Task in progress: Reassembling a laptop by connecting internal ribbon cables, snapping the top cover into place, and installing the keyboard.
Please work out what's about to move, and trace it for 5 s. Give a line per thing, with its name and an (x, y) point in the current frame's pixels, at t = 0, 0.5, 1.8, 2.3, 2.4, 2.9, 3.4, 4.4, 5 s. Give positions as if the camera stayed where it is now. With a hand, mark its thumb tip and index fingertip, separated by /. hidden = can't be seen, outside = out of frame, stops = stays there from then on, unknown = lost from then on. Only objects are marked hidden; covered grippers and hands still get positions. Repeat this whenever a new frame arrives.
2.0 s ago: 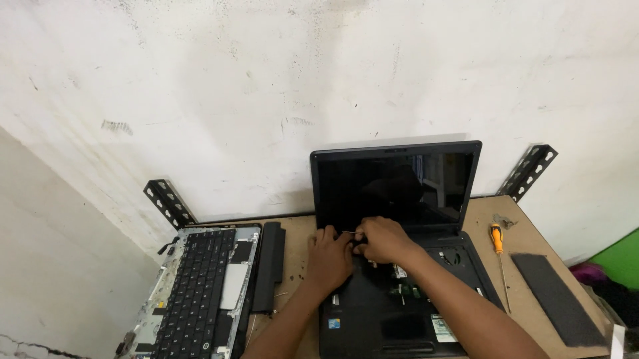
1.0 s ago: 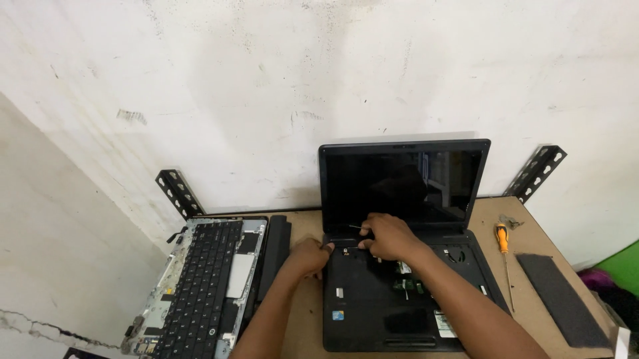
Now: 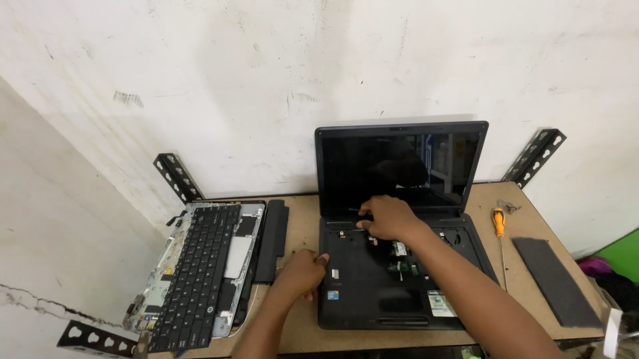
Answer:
small red-handled screwdriver: (358, 210) hidden (399, 213) (405, 211) (402, 212) (402, 210) (399, 211) (375, 220) (355, 218)
left hand: (326, 256)/(320, 271) (328, 257)/(322, 272) (334, 259)/(326, 240) (360, 238)/(352, 222) (359, 233)/(353, 221) (356, 223)/(357, 219) (353, 224)/(359, 223) (354, 227)/(353, 235) (330, 218)/(328, 213)
right hand: (358, 225)/(361, 217) (361, 227)/(366, 222) (398, 220)/(400, 212) (408, 221)/(412, 219) (405, 221)/(409, 219) (400, 224)/(408, 222) (398, 224)/(405, 223) (376, 222)/(374, 225) (358, 221)/(357, 221)

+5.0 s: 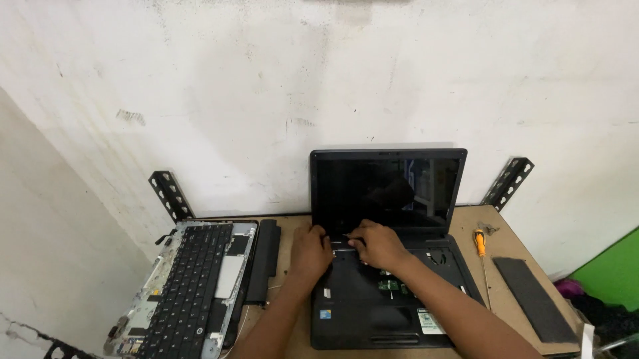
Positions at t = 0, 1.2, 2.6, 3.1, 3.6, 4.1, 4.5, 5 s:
small red-handled screwdriver: (349, 237) (338, 239) (337, 242) (338, 245) (337, 242) hidden hidden hidden
left hand: (326, 237)/(323, 232) (323, 237)/(315, 246) (321, 240)/(318, 237) (319, 238)/(315, 242) (387, 320)/(383, 317) (385, 348)/(382, 341) (378, 358)/(384, 343) outside/(383, 342)
right hand: (353, 240)/(351, 240) (342, 240)/(345, 248) (341, 245)/(339, 235) (340, 243)/(338, 235) (339, 242)/(337, 235) (359, 283)/(354, 272) (402, 356)/(391, 335) (398, 355)/(390, 337)

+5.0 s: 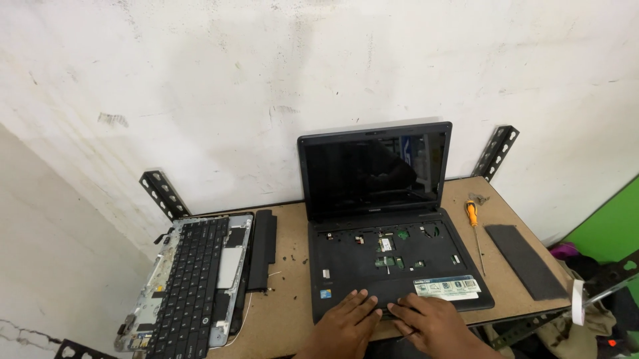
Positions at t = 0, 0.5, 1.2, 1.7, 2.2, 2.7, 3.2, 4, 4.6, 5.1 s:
small red-handled screwdriver: hidden hidden hidden (457, 236) (456, 229) (449, 208) (442, 202) stops
left hand: (375, 330)/(382, 312) (353, 301)/(348, 268) (354, 300)/(347, 268) (315, 260)/(309, 262) (316, 248)/(304, 257) (317, 254)/(311, 260) (322, 269)/(311, 286) (317, 247)/(307, 249) (317, 226)/(311, 232) (317, 232)/(310, 249)
right hand: (397, 323)/(388, 307) (453, 254)/(457, 244) (455, 252)/(458, 234) (461, 243)/(453, 224) (460, 236)/(454, 227) (446, 213)/(445, 213) (442, 207)/(442, 216) (438, 204)/(440, 208) stops

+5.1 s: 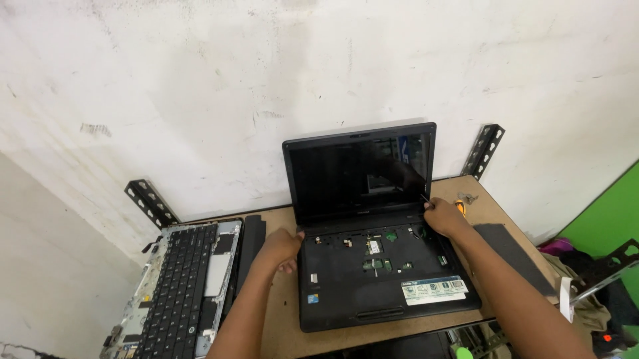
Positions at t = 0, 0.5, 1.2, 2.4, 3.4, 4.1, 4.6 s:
small red-handled screwdriver: (427, 200) (429, 201) (428, 202) (389, 202) (320, 217) hidden hidden
left hand: (304, 237)/(298, 254) (302, 255)/(299, 257) (304, 267)/(300, 268) (297, 256)/(298, 265) (298, 253)/(294, 264) (326, 246)/(309, 227) (341, 246)/(325, 221)
right hand: (424, 205)/(426, 210) (425, 205)/(427, 210) (426, 205)/(429, 209) (385, 210)/(396, 208) (315, 225)/(331, 233) (324, 223)/(345, 230) (338, 223)/(354, 230)

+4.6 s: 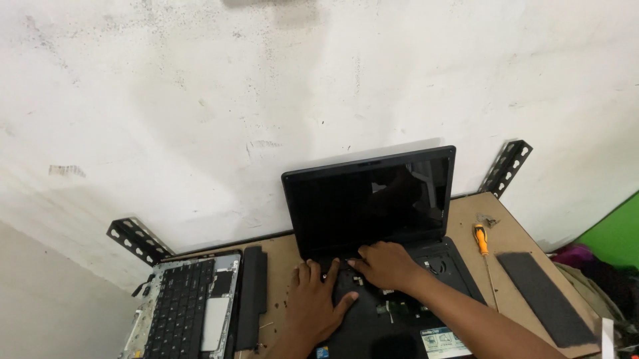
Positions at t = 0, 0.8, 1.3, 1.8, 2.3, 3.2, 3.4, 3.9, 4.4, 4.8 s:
small red-handled screwdriver: hidden (379, 259) (379, 257) (393, 251) (406, 246) (424, 239) (426, 240) (454, 247) (467, 255) (465, 256)
left hand: (356, 292)/(336, 259) (380, 286)/(348, 257) (382, 278)/(351, 255) (385, 278)/(359, 253) (375, 265)/(369, 251) (401, 275)/(389, 247) (400, 265)/(392, 257) (396, 256)/(393, 243) (396, 257)/(391, 244) (394, 256)/(390, 248)
right hand: (350, 262)/(368, 267) (369, 263)/(389, 266) (372, 263)/(388, 267) (379, 256)/(392, 265) (402, 249)/(413, 251) (421, 242)/(428, 244) (424, 245)/(431, 249) (448, 249)/(458, 251) (461, 256)/(465, 258) (463, 259)/(464, 261)

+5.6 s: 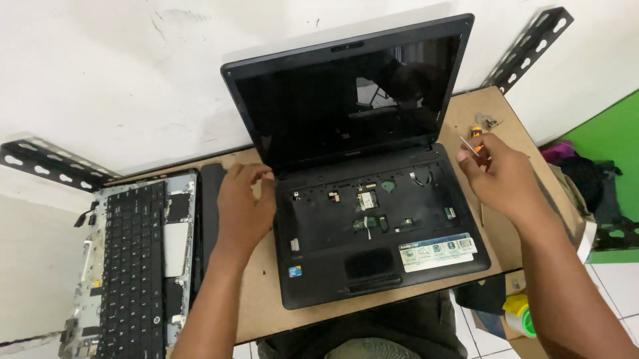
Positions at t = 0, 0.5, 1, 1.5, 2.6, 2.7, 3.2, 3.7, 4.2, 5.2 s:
black laptop keyboard: (133, 274) (133, 274) (133, 274) (131, 275) (341, 205) (356, 202) (367, 203) (364, 209) stops
small red-handled screwdriver: (476, 155) (422, 177) (465, 163) (465, 164) (476, 171) (474, 180) (462, 183) (460, 186) (464, 193) (459, 188)
left hand: (266, 177)/(274, 173) (299, 214)/(292, 192) (254, 222)/(258, 201) (158, 256)/(103, 251) (349, 244)/(356, 172) (359, 242)/(371, 173) (367, 239)/(378, 189) (366, 224)/(377, 192) (370, 226)/(381, 199) (377, 227)/(382, 206)
right hand: (462, 155)/(468, 157) (429, 182)/(424, 180) (463, 167)/(472, 155) (465, 165)/(475, 158) (448, 171)/(450, 154) (443, 184)/(447, 163) (442, 194)/(441, 166) (441, 196)/(440, 165) (443, 205)/(440, 175) (445, 199)/(439, 175)

